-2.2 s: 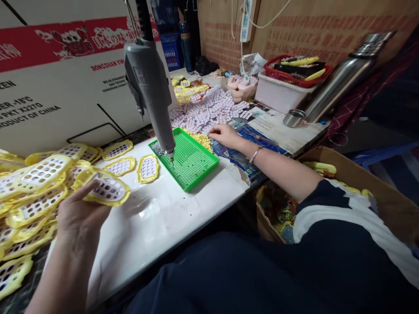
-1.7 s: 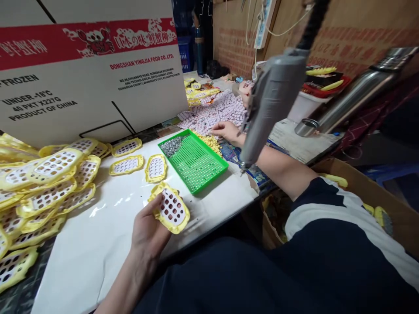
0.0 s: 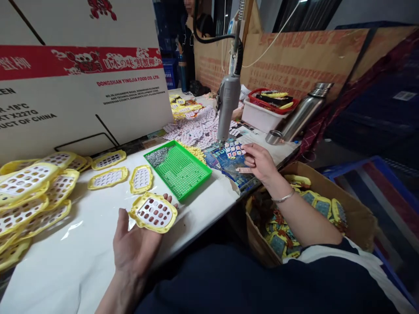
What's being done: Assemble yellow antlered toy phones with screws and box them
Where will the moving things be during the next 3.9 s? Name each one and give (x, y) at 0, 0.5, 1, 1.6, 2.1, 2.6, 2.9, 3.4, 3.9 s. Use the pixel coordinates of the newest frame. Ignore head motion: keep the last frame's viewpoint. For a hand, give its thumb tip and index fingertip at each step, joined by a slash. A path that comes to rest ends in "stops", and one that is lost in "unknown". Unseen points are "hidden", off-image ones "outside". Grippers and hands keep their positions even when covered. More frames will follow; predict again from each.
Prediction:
yellow phone front shell with white perforated face: (154, 213) (160, 209) (154, 216) (153, 217) (154, 218) (150, 218) (148, 218) (141, 220) (147, 219)
white rubber keypad: (234, 150) (203, 188) (154, 213) (151, 216) (153, 218) (148, 218) (145, 217) (139, 218) (144, 217)
small yellow button piece: hidden hidden hidden hidden hidden hidden (143, 230) (154, 227) (154, 228)
left hand: (123, 207)/(146, 196) (123, 208)/(150, 189) (131, 207)/(147, 193) (121, 212)/(145, 194) (121, 213)/(145, 195) (133, 209)/(139, 196) (112, 214)/(138, 194) (110, 216)/(138, 202) (118, 211)/(140, 193)
right hand: (241, 147)/(246, 151) (204, 180)/(202, 179) (144, 207)/(154, 206) (147, 200)/(146, 200) (155, 200)/(143, 191) (135, 239)/(105, 250) (141, 215)/(143, 217) (152, 229)/(154, 231) (154, 221)/(158, 223)

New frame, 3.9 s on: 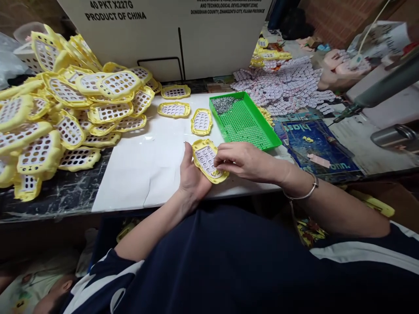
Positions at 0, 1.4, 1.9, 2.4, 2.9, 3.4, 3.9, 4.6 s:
yellow phone front shell with white perforated face: (209, 160) hidden hidden hidden (203, 170) (194, 168) (199, 165) hidden
white rubber keypad: (207, 158) hidden hidden hidden (204, 169) (193, 167) (198, 164) hidden
small yellow button piece: (215, 171) hidden hidden hidden (209, 183) (201, 179) hidden hidden
yellow phone back shell with brown antlers: hidden hidden (345, 231) (374, 209) (339, 207) (274, 223) (274, 184) (199, 156)
right hand: (217, 165)/(219, 169) (332, 219)/(335, 220) (322, 225)/(324, 222) (369, 204)/(356, 201) (334, 194)/(315, 185) (291, 208)/(260, 209) (276, 195)/(247, 166) (195, 174)/(194, 137)

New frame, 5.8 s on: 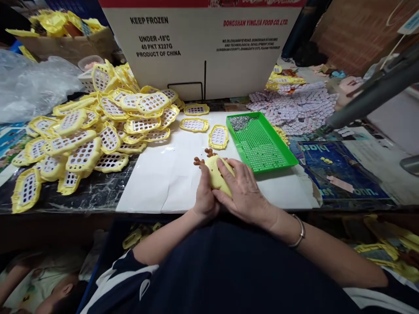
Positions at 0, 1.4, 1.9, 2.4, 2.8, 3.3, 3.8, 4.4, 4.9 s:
yellow phone back shell with brown antlers: (219, 175) (225, 183) (235, 193) (244, 187) (243, 186) (236, 185) (231, 191) (216, 185) (218, 180)
left hand: (207, 161)/(223, 159) (223, 174)/(225, 163) (236, 185)/(232, 173) (246, 184)/(243, 177) (250, 190)/(248, 181) (231, 191)/(232, 188) (223, 197)/(225, 191) (210, 177)/(215, 187) (216, 186)/(215, 178)
right hand: (214, 190)/(216, 160) (229, 176)/(226, 159) (233, 175)/(235, 181) (241, 174)/(244, 152) (238, 177)/(246, 177) (239, 177)/(236, 167) (231, 186)/(231, 185) (226, 192)/(221, 180) (222, 185)/(217, 174)

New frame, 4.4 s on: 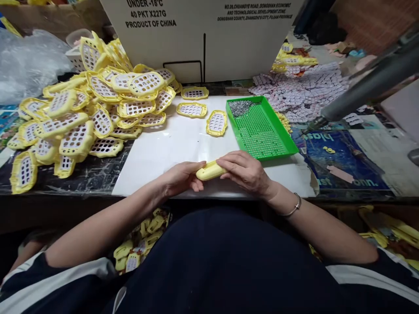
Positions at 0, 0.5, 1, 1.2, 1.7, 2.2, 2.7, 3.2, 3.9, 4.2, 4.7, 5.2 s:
yellow phone back shell with brown antlers: (211, 171) (213, 166) (219, 159) (225, 167) (219, 173) (212, 174) (233, 158) (229, 161) stops
grey electric screwdriver: (370, 87) (370, 87) (370, 87) (370, 87) (370, 87) (370, 87) outside (308, 53) (323, 37) (351, 37) (328, 45) (313, 54)
left hand: (205, 163)/(210, 173) (210, 173)/(210, 165) (209, 169)/(214, 157) (220, 172)/(227, 164) (214, 182)/(218, 171) (212, 161)/(219, 159) (225, 144)/(235, 140) (225, 148)/(232, 143) (229, 147)/(230, 140) (233, 148)/(232, 141) stops
right hand: (220, 178)/(215, 165) (217, 171)/(212, 160) (230, 161)/(222, 152) (222, 175)/(217, 159) (221, 181)/(216, 167) (375, 155)/(347, 121) (351, 64)/(331, 78) (273, 68)/(267, 78) (284, 58)/(276, 68) (309, 54)/(289, 66) (276, 79)/(266, 81) (262, 91)/(257, 93)

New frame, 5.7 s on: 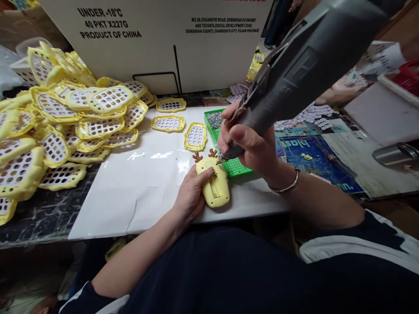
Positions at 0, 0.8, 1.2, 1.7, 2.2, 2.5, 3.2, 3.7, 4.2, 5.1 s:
yellow phone back shell with brown antlers: (213, 181) (212, 181) (212, 181) (213, 181) (212, 183) (213, 183) (200, 180) (196, 178) (192, 176) (193, 178)
left hand: (216, 168)/(213, 160) (212, 168)/(212, 160) (212, 168)/(212, 160) (218, 173)/(211, 162) (218, 174)/(210, 163) (218, 174)/(211, 163) (195, 163)/(202, 158) (190, 164)/(201, 158) (185, 163)/(194, 157) (187, 162)/(196, 156)
right hand: (229, 126)/(227, 129) (240, 87)/(243, 91) (239, 91)/(241, 96) (250, 81)/(244, 85) (208, 126)/(208, 115) (199, 135)/(206, 132) (250, 74)/(255, 79) (241, 92)/(243, 94) (266, 82)/(257, 91) unknown

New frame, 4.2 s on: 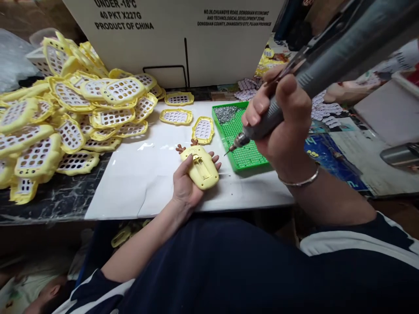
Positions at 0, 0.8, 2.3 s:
grey electric screwdriver: (318, 65) hidden (321, 36)

